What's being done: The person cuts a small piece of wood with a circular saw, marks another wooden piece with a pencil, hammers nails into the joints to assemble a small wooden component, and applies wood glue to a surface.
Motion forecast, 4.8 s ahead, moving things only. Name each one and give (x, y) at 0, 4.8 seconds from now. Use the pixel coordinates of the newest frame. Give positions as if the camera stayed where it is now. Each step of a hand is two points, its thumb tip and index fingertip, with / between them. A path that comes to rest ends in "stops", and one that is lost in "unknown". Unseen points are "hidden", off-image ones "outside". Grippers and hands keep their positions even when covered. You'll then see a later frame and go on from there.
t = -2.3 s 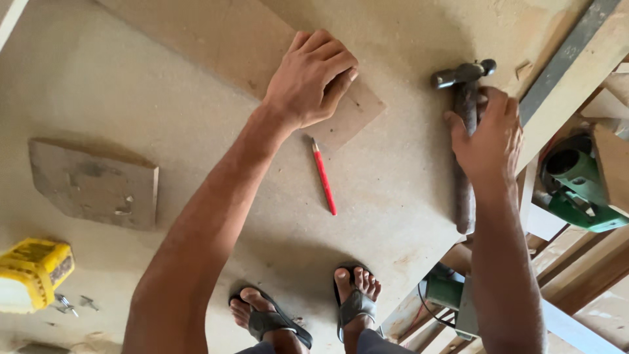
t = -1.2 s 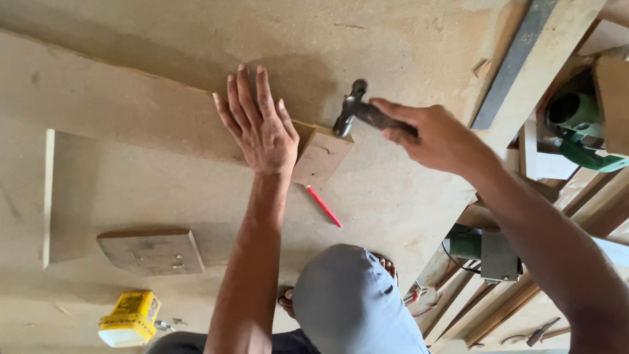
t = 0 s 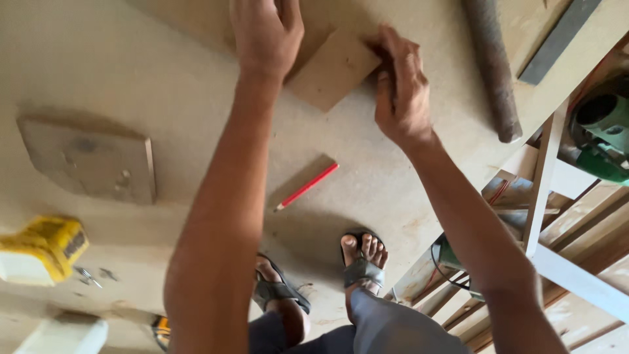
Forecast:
ball-peen hammer: (488, 54) (530, 61)
small rectangular wooden piece: (334, 69) (325, 43)
right hand: (386, 74)/(381, 29) outside/(462, 7)

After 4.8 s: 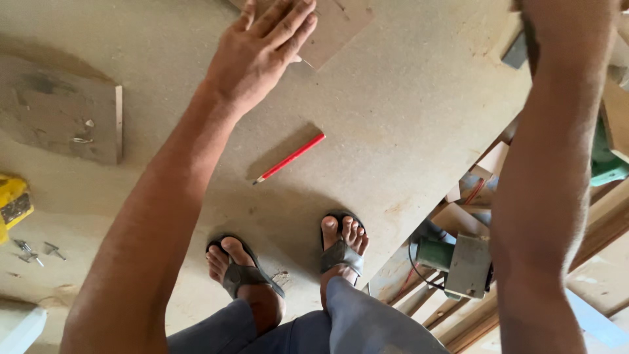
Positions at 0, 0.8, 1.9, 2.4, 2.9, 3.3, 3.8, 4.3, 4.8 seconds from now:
ball-peen hammer: (532, 44) (453, 60) hidden (439, 35) stops
small rectangular wooden piece: (332, 28) (333, 18) (334, 22) (333, 39) (333, 32) (330, 31) (332, 33) (327, 29) (311, 39)
left hand: (294, 50)/(312, 21) (306, 69)/outside (282, 36)/(298, 8) (308, 75)/(297, 28) (350, 57)/outside (346, 59)/outside (345, 52)/(298, 0) (350, 53)/outside (308, 98)/(256, 19)
right hand: outside/(467, 0) outside (359, 46)/(384, 16) (384, 44)/(398, 7) (364, 44)/outside (363, 51)/outside (356, 51)/(369, 7) (359, 46)/(355, 28) (358, 47)/(354, 30)

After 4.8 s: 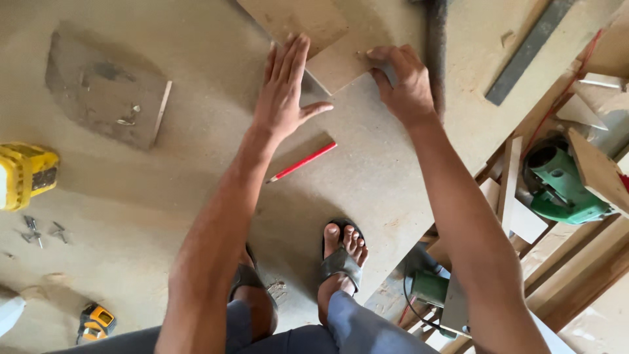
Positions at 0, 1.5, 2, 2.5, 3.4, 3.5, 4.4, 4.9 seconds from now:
ball-peen hammer: (437, 44) (437, 44) (437, 44) (437, 44) (437, 44) (437, 44) (435, 76) (435, 81)
small rectangular wooden piece: (340, 61) (341, 74) (342, 76) (338, 71) (359, 64) (357, 64) (355, 56) (356, 53)
right hand: (375, 70)/(375, 54) (375, 71)/(374, 56) (373, 70)/(375, 58) (371, 67)/(378, 54) (373, 67)/(377, 50) (373, 67)/(377, 51) (421, 98)/(455, 64) (423, 113)/(433, 103)

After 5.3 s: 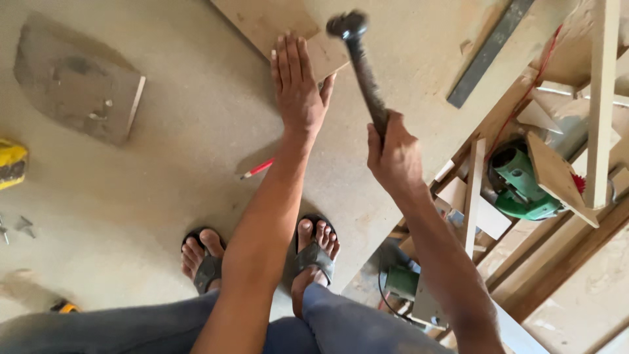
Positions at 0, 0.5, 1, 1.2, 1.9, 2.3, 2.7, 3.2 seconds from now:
ball-peen hammer: (368, 87) (381, 85) (373, 79) (489, 65) (357, 64) (358, 72) (383, 71) (410, 88)
left hand: (334, 70)/(297, 39) (333, 69)/(296, 39) (329, 74)/(293, 41) (325, 87)/(308, 56) (321, 106)/(315, 82) (320, 110)/(318, 86) (322, 105)/(318, 81) (320, 112)/(320, 88)
right hand: (372, 127)/(384, 119) (377, 130)/(390, 124) (371, 122)/(387, 112) (408, 124)/(412, 119) (354, 101)/(369, 91) (356, 110)/(370, 102) (358, 115)/(368, 110) (391, 121)/(409, 115)

